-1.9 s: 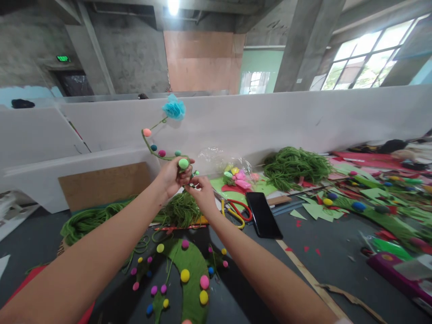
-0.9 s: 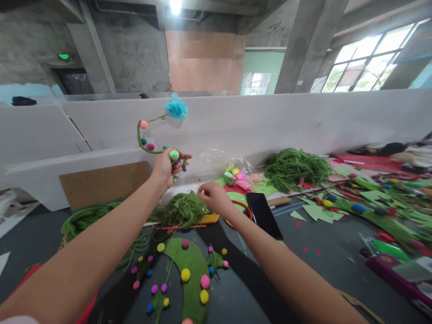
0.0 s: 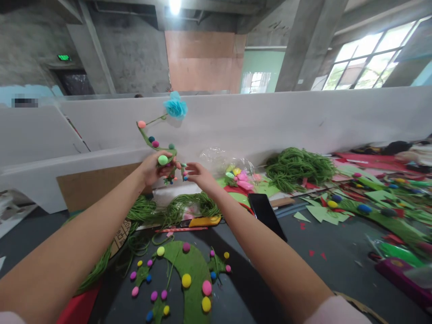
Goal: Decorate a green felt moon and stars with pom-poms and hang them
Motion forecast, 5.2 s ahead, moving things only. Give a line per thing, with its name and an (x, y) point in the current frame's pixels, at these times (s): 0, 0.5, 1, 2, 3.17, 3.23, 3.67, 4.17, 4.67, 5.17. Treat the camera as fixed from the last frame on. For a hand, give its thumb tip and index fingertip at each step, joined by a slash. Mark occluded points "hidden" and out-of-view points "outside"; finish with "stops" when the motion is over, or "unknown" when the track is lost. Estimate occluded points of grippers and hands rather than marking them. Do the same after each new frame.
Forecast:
green felt moon ornament with pom-poms and dangling stars: (159, 148) (164, 162) (168, 157) (172, 174) (169, 144) (166, 139) hidden hidden hidden hidden
left hand: (172, 157)/(174, 162) (175, 175)/(176, 174) (175, 174)/(176, 174) (165, 189)/(164, 185) (163, 168)/(163, 172) (157, 162)/(164, 174) unknown
right hand: (187, 177)/(184, 168) (184, 190)/(184, 186) (184, 170)/(185, 167) (178, 124)/(181, 123) unknown

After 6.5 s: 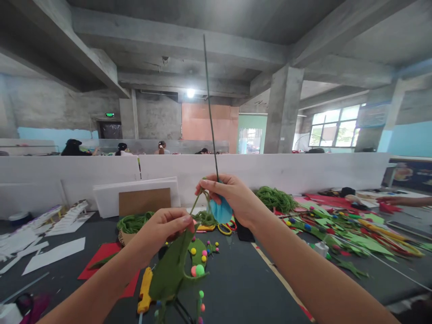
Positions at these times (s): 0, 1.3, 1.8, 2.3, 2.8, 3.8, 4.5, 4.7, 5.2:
green felt moon ornament with pom-poms and dangling stars: (171, 268) (171, 246) (176, 236) (192, 210) (201, 222) (194, 233) (194, 229) (191, 235) (198, 230)
blue flower on a wire stem: (221, 210) hidden (253, 269) stops
left hand: (193, 214)/(191, 233) (176, 200)/(175, 206) (182, 199)/(180, 206) (170, 219)/(173, 221) (175, 251)/(175, 247) (194, 190)/(192, 187) (191, 191)/(191, 188) (188, 191)/(191, 196) (194, 198)/(198, 198)
right hand: (199, 183)/(198, 192) (235, 259)/(236, 253) (183, 200)/(182, 202) (201, 159)/(205, 168) (211, 165)/(210, 174) (199, 180)/(189, 179) (205, 209)/(188, 184) (205, 209)/(188, 185) (206, 199)/(200, 198)

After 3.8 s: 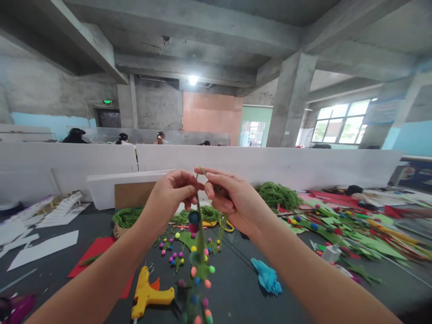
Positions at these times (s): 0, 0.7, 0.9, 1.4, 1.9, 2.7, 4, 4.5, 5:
green felt moon ornament with pom-poms and dangling stars: (200, 248) (199, 238) (195, 246) (204, 239) (204, 238) (204, 229) (202, 254) (206, 250) (197, 238)
left hand: (200, 189)/(198, 185) (195, 189)/(195, 186) (192, 189)/(196, 197) (199, 198)/(205, 198) (200, 200)/(207, 198) (201, 199)/(195, 197) (205, 197)/(203, 201) (208, 199)/(210, 205) (213, 179)/(213, 187)
right hand: (207, 177)/(194, 174) (212, 211)/(191, 180) (212, 211)/(191, 182) (214, 200)/(206, 198) (210, 202)/(208, 202) (203, 197)/(201, 200) (206, 194)/(205, 195) (213, 180)/(215, 185) (210, 164)/(211, 168)

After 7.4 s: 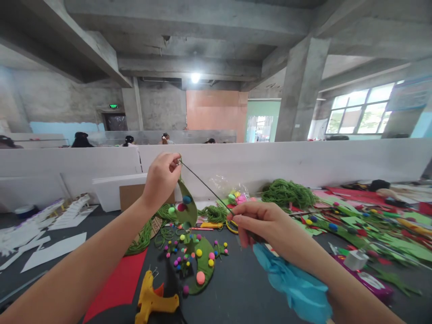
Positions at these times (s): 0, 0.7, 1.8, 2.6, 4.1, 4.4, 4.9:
green felt moon ornament with pom-poms and dangling stars: (188, 208) (212, 208) (207, 176) (195, 178) (198, 181) (201, 193) (211, 202)
blue flower on a wire stem: (297, 286) (231, 177) (210, 151) (218, 162) (210, 173) (205, 181) (217, 179)
left hand: (177, 166)/(183, 159) (197, 158)/(192, 148) unknown
right hand: (231, 217)/(233, 228) (199, 153)/(203, 161) (201, 146)/(200, 148) (207, 157)/(207, 157) (199, 161)/(199, 162) (196, 158)/(198, 161) (192, 149)/(193, 151)

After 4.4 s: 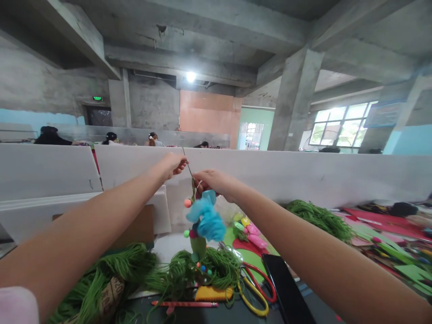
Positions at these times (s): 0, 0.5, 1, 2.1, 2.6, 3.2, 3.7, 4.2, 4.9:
green felt moon ornament with pom-poms and dangling stars: (198, 241) (215, 258) (193, 261) (194, 244) (192, 240) (192, 201) (187, 201) (190, 197) (190, 197)
blue flower on a wire stem: (207, 219) (224, 210) (212, 216) (201, 206) (192, 195) (193, 164) (193, 161) (186, 160) (186, 160)
left hand: (191, 157)/(189, 158) (184, 149)/(182, 145) (182, 151)/(179, 146) (180, 153)/(182, 150) (193, 174)/(195, 180) unknown
right hand: (191, 176)/(196, 181) (185, 157)/(186, 159) (175, 159)/(177, 162) (176, 150)/(178, 152) (189, 144)/(191, 145) (200, 152)/(198, 153) (201, 155)/(197, 152) (206, 157)/(198, 149) (204, 247)/(199, 245)

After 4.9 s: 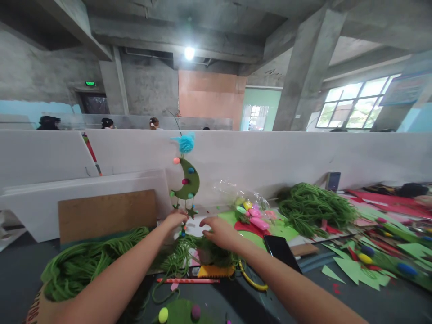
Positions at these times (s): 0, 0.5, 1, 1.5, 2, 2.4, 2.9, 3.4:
green felt moon ornament with pom-poms and dangling stars: (190, 181) (190, 181) (190, 180) (188, 181) (181, 192) stops
left hand: (191, 211)/(190, 210) (188, 212)/(187, 209) (189, 222)/(189, 217) (177, 219)/(177, 214) outside outside outside outside
right hand: (206, 230)/(201, 228) (202, 257)/(193, 252) (198, 258)/(190, 254) (210, 276)/(197, 274) outside outside unknown

